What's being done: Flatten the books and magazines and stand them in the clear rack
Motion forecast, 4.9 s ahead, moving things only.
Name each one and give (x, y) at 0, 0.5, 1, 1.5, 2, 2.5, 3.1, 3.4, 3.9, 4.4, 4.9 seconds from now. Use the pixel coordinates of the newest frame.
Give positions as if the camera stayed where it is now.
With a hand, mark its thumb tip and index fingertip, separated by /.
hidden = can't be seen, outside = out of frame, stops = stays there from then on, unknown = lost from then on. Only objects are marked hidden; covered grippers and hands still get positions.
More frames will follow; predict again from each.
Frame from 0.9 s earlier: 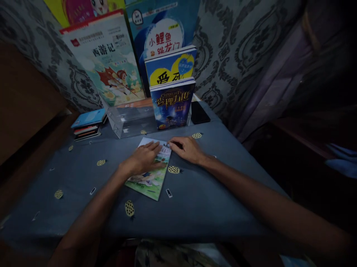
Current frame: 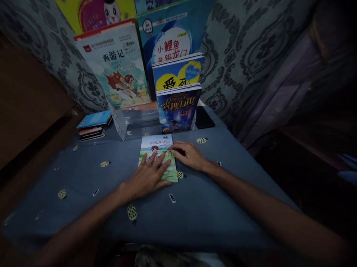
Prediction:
left hand: (171, 184)/(172, 161) (172, 177)/(171, 166) (171, 174)/(171, 167) (170, 173)/(169, 160) (147, 146)/(148, 142) (160, 142)/(163, 138) (167, 142)/(172, 137) (168, 151)/(176, 147) (170, 176)/(184, 175) (152, 155)/(159, 150) (137, 158)/(146, 154)
right hand: (171, 150)/(167, 152) (174, 150)/(168, 151) (173, 158)/(169, 159) (173, 180)/(165, 159) (173, 180)/(165, 159) (174, 181)/(166, 160) (174, 179)/(166, 156) (173, 179)/(169, 144) (173, 179)/(168, 146) (173, 180)/(166, 154) (173, 180)/(166, 155)

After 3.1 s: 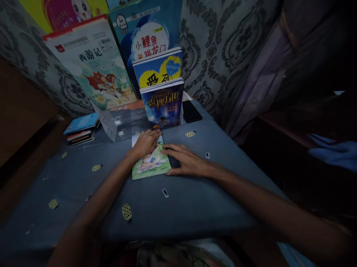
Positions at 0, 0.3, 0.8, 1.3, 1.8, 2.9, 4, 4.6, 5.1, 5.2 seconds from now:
green book with boy playing guitar on cover: (150, 154) (149, 153) (149, 152) (150, 153) (149, 154) (150, 153) (150, 154) (142, 161) (142, 167) (142, 168)
left hand: (158, 139)/(162, 134) (158, 148)/(166, 143) (161, 173)/(174, 170) (143, 153)/(150, 148) (128, 159)/(138, 153) (158, 176)/(170, 170) (150, 156)/(140, 144) (142, 152)/(139, 146) (146, 156)/(145, 147) (149, 157)/(149, 148)
right hand: (166, 175)/(157, 153) (165, 175)/(158, 141) (165, 174)/(157, 144) (165, 176)/(157, 151) (165, 175)/(157, 152) (166, 176)/(157, 154) (155, 148)/(155, 138) (153, 171)/(148, 162) (160, 145)/(155, 142) (162, 144)/(158, 143)

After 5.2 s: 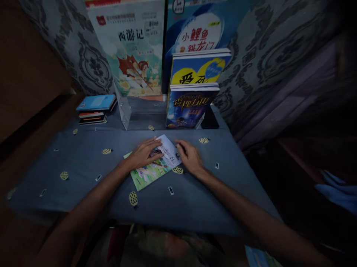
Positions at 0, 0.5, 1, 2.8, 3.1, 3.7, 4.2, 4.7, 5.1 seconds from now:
green book with boy playing guitar on cover: (153, 162) (155, 159) (155, 161) (155, 162) (158, 157) (161, 154) (160, 144) stops
left hand: (163, 154)/(162, 144) (173, 172)/(171, 155) (173, 167)/(174, 158) (151, 139)/(149, 140) (149, 137)/(147, 136) (141, 129)/(146, 134) (139, 135)/(147, 141) stops
right hand: (177, 144)/(172, 141) (181, 141)/(177, 139) (182, 142)/(176, 139) (173, 148)/(182, 129) (171, 153)/(164, 152) (173, 159)/(164, 148) (172, 154)/(167, 148) (172, 156)/(168, 154) (171, 153)/(170, 141)

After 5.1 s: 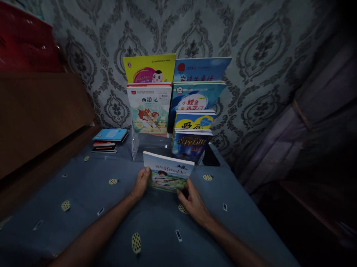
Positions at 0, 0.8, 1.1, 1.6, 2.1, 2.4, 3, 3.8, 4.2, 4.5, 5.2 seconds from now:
green book with boy playing guitar on cover: (167, 174) (159, 162) (152, 151) (151, 147) (148, 144) (148, 116) (149, 124) (147, 128) stops
left hand: (148, 166)/(156, 172) (152, 164)/(152, 160) (145, 154)/(143, 150) (144, 147)/(141, 140) (140, 140)/(138, 135) (137, 117)/(130, 107) (141, 124)/(136, 119) (134, 127)/(133, 126) (135, 128)/(130, 117) stops
right hand: (176, 188)/(175, 175) (171, 172)/(170, 161) (165, 160)/(162, 153) (164, 149)/(161, 147) (161, 142)/(160, 140) (167, 120)/(164, 116) (163, 125)/(160, 121) (157, 133)/(160, 122) stops

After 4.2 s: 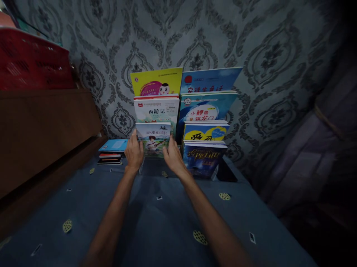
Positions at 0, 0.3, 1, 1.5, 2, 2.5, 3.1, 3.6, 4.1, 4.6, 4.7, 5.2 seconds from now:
light blue thin book: (114, 145) (114, 145) (114, 145) (114, 145) (114, 145) (117, 145) (116, 146) (116, 145) (116, 145) (115, 150) (115, 152) (113, 155)
left hand: (141, 140)/(136, 129) (140, 139)/(135, 126) (142, 139)/(137, 127) (142, 135)/(131, 120) (115, 133)/(112, 127) (130, 150)/(124, 146) (127, 150)/(122, 150) unknown
right hand: (163, 146)/(169, 133) (164, 146)/(168, 132) (165, 145)/(167, 131) (166, 142)/(167, 128) (170, 139)/(171, 123) (184, 132)/(188, 110) (183, 133)/(184, 113) (184, 133)/(181, 117) (185, 132)/(180, 120) (181, 133)/(175, 125) (178, 135)/(170, 126) (150, 202)/(147, 202)

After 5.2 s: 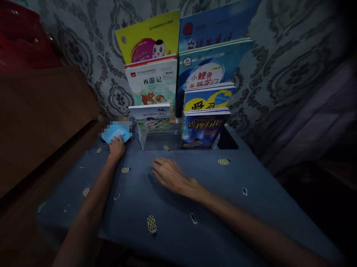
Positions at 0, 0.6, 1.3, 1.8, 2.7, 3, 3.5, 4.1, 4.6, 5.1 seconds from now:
light blue thin book: (116, 135) (121, 155) (124, 161) (129, 177) (180, 182) (186, 182) (186, 183) stops
left hand: (122, 143)/(120, 136) (119, 168)/(126, 158) (121, 149)/(119, 146) (130, 161)/(128, 154) (177, 165)/(174, 155) (174, 160)/(178, 155) (170, 162)/(176, 160) (188, 162)/(198, 158) stops
right hand: (154, 171)/(151, 171) (167, 180)/(160, 178) (167, 180)/(160, 177) (168, 178)/(161, 176) (196, 163)/(188, 157) (197, 162)/(191, 156) (198, 162)/(192, 157) (204, 159)/(196, 149) stops

